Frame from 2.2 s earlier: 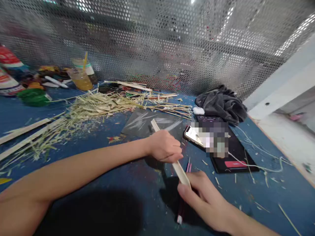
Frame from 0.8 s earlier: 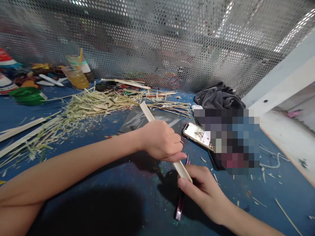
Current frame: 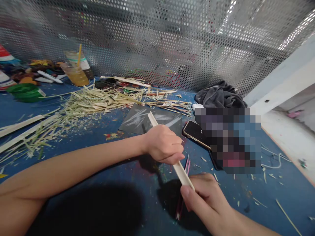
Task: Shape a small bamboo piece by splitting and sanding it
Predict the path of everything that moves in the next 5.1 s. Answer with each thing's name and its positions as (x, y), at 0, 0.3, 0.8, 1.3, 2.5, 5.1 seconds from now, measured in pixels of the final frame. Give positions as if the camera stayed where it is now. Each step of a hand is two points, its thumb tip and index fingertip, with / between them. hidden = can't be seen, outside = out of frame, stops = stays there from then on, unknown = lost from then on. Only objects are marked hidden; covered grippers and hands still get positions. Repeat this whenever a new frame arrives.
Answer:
long split bamboo strip: (172, 153) (169, 156) (173, 158) (176, 171) (180, 178) hidden
left hand: (186, 156)/(169, 153) (191, 172)/(169, 158) (195, 174)/(172, 162) (194, 175)/(173, 168) (196, 177)/(176, 173) (127, 40)/(135, 60)
right hand: (180, 188)/(193, 216) (168, 219)/(190, 219) (179, 213)/(198, 235) (177, 224)/(198, 232) unknown

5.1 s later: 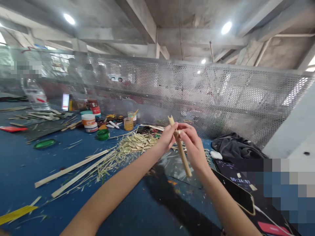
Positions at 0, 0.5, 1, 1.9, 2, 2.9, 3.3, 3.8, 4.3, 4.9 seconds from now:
long split bamboo strip: (180, 147) (173, 154) (142, 139) (180, 174) stops
left hand: (179, 119)/(180, 126) (177, 127)/(182, 129) (157, 122)/(156, 122) (199, 136)/(204, 124) (199, 136)/(204, 128) (188, 144)/(195, 141) (186, 147)/(191, 147) (192, 158)/(191, 152) (192, 157)/(191, 151) (198, 141)/(199, 132)
right hand: (180, 133)/(178, 138) (176, 140)/(173, 144) (180, 194)/(186, 206) (198, 137)/(192, 139) (197, 137)/(191, 141) (191, 147)/(186, 148) (189, 150)/(182, 147) (188, 154)/(183, 156) (188, 154)/(187, 156) (201, 140)/(200, 146)

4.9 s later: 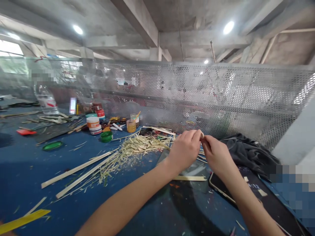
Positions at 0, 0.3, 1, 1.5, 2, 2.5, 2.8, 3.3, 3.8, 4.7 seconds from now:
long split bamboo strip: (186, 178) (186, 178) (186, 178) (186, 178) (186, 178) (186, 178) (186, 178) (186, 178) (194, 176) outside
small bamboo piece: (202, 134) (202, 138) (201, 138) (198, 135) (194, 133) (156, 101) (172, 114) (202, 137) (261, 184) (194, 209)
thin bamboo offcut: hidden hidden hidden hidden (205, 134) (179, 122) hidden hidden hidden hidden
dark gray sandpaper sheet: (190, 170) (190, 170) (190, 170) (190, 170) (190, 170) (190, 170) (190, 170) (190, 170) (187, 168) (180, 221)
left hand: (200, 142)/(201, 132) (200, 144)/(203, 135) (203, 142)/(207, 141) (203, 137)/(207, 142) (194, 126)/(196, 136) (153, 96)/(159, 101) (182, 118)/(180, 113) (201, 137)/(205, 136) (202, 173)/(202, 167) outside/(195, 188)
right hand: (202, 141)/(202, 147) (204, 143)/(201, 149) (202, 142)/(201, 150) (201, 143)/(202, 155) (204, 138)/(198, 145) (192, 135)/(192, 124) (203, 136)/(200, 136) (203, 140)/(204, 143) (263, 186)/(259, 185) (201, 216)/(196, 221)

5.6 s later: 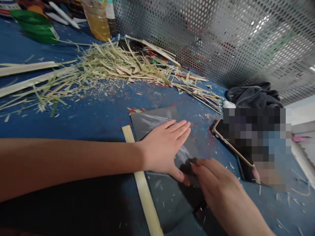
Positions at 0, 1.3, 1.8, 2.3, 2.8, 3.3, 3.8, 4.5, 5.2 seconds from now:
small bamboo piece: (191, 164) (214, 137) (214, 134) (208, 144) (200, 158) (196, 162) (188, 164) (202, 154) (214, 145)
right hand: (199, 166)/(188, 170) (215, 140)/(216, 142) (216, 135)/(214, 138) (208, 145)/(204, 141) (200, 157)/(199, 158) (202, 164)/(197, 166) (199, 163)/(192, 166) (196, 160)/(191, 168) (216, 144)/(213, 148)

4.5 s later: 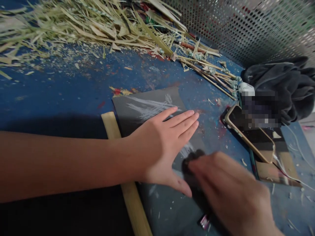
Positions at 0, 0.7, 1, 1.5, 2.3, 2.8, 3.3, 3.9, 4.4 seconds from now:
small bamboo piece: (209, 153) (228, 141) (237, 142) (230, 143) (221, 151) (206, 156) (197, 143) (197, 141) hidden
left hand: (193, 198)/(200, 124) (189, 199)/(201, 127) (185, 192)/(201, 127) (187, 193)/(200, 126) unknown
right hand: (202, 162)/(194, 169) (231, 141)/(225, 145) (240, 137)/(233, 142) (228, 145)/(223, 140) (222, 153)/(223, 152) (210, 160)/(203, 158) (206, 158)/(196, 156) (208, 155)/(201, 166) (209, 154)/(201, 163)

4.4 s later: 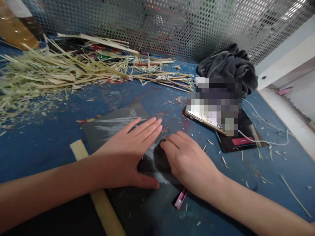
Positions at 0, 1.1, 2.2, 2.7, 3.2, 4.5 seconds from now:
dark gray sandpaper sheet: (133, 167) (133, 167) (133, 167) (133, 167) hidden (148, 170)
right hand: (172, 150)/(168, 160) (170, 154)/(166, 162) (222, 124)/(214, 123) (178, 157)/(165, 151) (222, 127)/(216, 129) (196, 141)/(195, 138)

